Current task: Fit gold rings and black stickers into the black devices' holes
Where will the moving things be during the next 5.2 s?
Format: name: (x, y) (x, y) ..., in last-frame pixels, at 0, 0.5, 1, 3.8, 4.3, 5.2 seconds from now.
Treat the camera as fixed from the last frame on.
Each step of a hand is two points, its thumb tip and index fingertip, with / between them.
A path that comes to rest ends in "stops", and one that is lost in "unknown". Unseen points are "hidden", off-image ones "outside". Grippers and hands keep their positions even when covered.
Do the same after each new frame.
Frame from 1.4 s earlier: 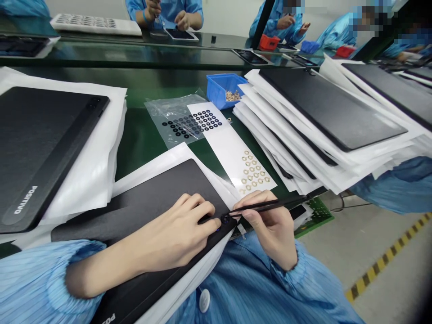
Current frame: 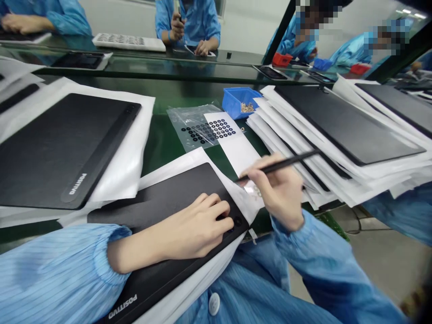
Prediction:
black tweezers: (278, 166) (206, 121) (217, 123) (267, 118) (305, 174) (296, 183)
black tablet shell on white wrap: (169, 225) (169, 225) (169, 225) (79, 133) (68, 140) (68, 140)
left hand: (220, 229)/(226, 231) (219, 228)/(221, 228) (186, 163)/(183, 156) (38, 53)/(28, 48) (217, 154)/(217, 142) (245, 192)/(252, 190)
right hand: (244, 167)/(248, 174) (190, 133)/(194, 135) (211, 132)/(211, 146) (243, 113)/(243, 133) (309, 156)/(278, 177) (284, 173)/(278, 183)

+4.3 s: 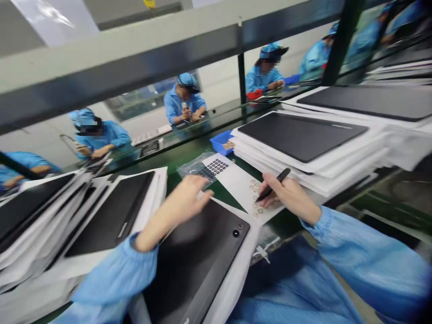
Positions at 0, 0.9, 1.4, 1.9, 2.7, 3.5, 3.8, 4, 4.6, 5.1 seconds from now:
black tweezers: (273, 184) (274, 193) (262, 204) (262, 206) (261, 205) (266, 212) (266, 214) (262, 217) (220, 131) (225, 128)
small gold ring: hidden (252, 214) (242, 227) stops
left hand: (207, 191)/(207, 182) (244, 214)/(253, 211) (228, 245)/(237, 237) (230, 242)/(241, 233) (230, 243)/(242, 232) (235, 241)/(241, 227) (235, 240)/(241, 227) (235, 239)/(234, 225) (228, 235)/(231, 223) (189, 192)/(189, 189)
right hand: (262, 172)/(260, 193) (259, 189)/(265, 198) (247, 202)/(252, 212) (250, 204)/(253, 214) (248, 205)/(253, 214) (254, 213)/(251, 218) (252, 215)/(251, 220) (252, 218)/(252, 225) (212, 132)/(213, 134) (218, 131)/(219, 132)

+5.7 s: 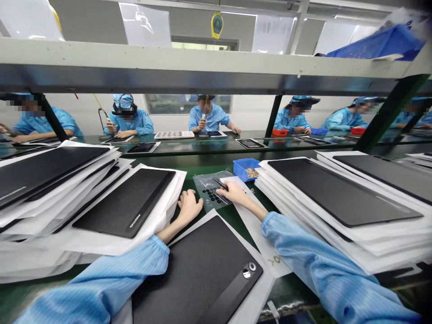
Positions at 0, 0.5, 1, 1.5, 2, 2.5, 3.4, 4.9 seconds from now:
black tweezers: (221, 184) (213, 181) (206, 186) (208, 190) (214, 180) (262, 240) (255, 248) (278, 234)
black tablet shell on white wrap: (199, 274) (199, 274) (199, 274) (199, 274) (199, 274) (199, 274) (199, 274) (162, 198)
left hand: (199, 198)/(194, 194) (200, 192)/(195, 190) (203, 191)/(199, 191) (205, 191)/(202, 190) (204, 192)/(200, 190) (224, 220)/(223, 220) (234, 243)/(235, 242) (152, 152)/(144, 154)
right hand: (216, 190)/(219, 190) (209, 188)/(210, 187) (202, 189)/(205, 190) (203, 191)/(205, 191) (207, 184)/(210, 188) (253, 257)/(257, 263) (254, 262)/(262, 269) (261, 230)/(259, 252)

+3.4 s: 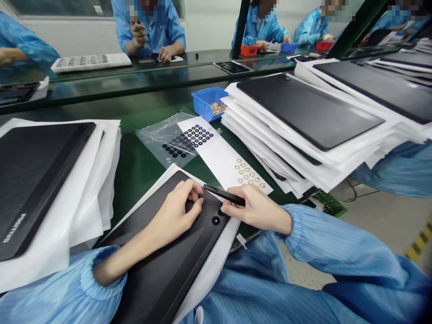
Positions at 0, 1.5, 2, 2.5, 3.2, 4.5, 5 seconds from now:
black tweezers: (224, 194) (250, 180) (252, 199) (341, 183) outside hidden hidden
black tablet shell on white wrap: (165, 248) (29, 185) (25, 174) outside outside stops
right hand: (224, 209)/(231, 213) (229, 182)/(228, 201) (233, 208)/(243, 223) unknown

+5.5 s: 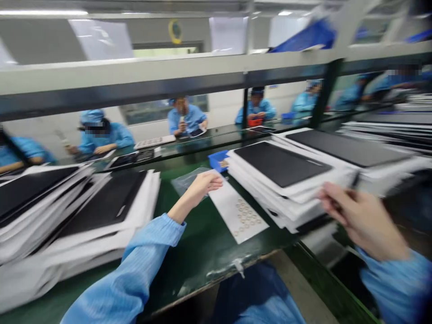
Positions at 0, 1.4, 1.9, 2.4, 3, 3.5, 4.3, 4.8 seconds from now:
black tweezers: (351, 189) (350, 168) (344, 207) (246, 255) (267, 244) (261, 202) (259, 201) (240, 210)
stack of black tablet shells with white wraps: (280, 165) (278, 161) (280, 162) (179, 246) (169, 269) (177, 269) stops
small gold ring: hidden hidden hidden hidden hidden hidden (240, 218) (220, 232)
left hand: (222, 175)/(224, 179) (258, 167)/(280, 197) unknown
right hand: (325, 187)/(320, 199) (321, 169)/(324, 185) (320, 193)/(314, 213) (234, 275)/(217, 232) (245, 240)/(243, 263) (245, 200)/(252, 207) (246, 201)/(249, 208) (229, 209)/(233, 218)

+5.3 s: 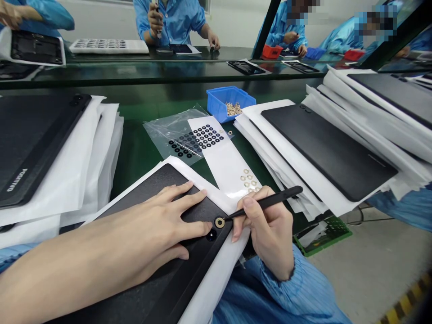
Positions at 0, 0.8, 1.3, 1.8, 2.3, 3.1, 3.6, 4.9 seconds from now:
black tweezers: (266, 202) (284, 223) (285, 223) (284, 231) (340, 193) (195, 84) (179, 128) (206, 112)
left hand: (189, 246)/(212, 233) (192, 245)/(233, 224) (196, 248)/(224, 225) (195, 255)/(224, 222) (198, 257)/(214, 207) (164, 148)/(172, 147) (162, 146)/(154, 145) (162, 154)/(151, 150)
right hand: (244, 197)/(247, 209) (252, 213)/(256, 219) (255, 213)/(258, 217) (246, 220)/(254, 224) (296, 177)/(295, 183) (198, 96)/(198, 101) (176, 136)/(177, 131) (212, 118)/(217, 112)

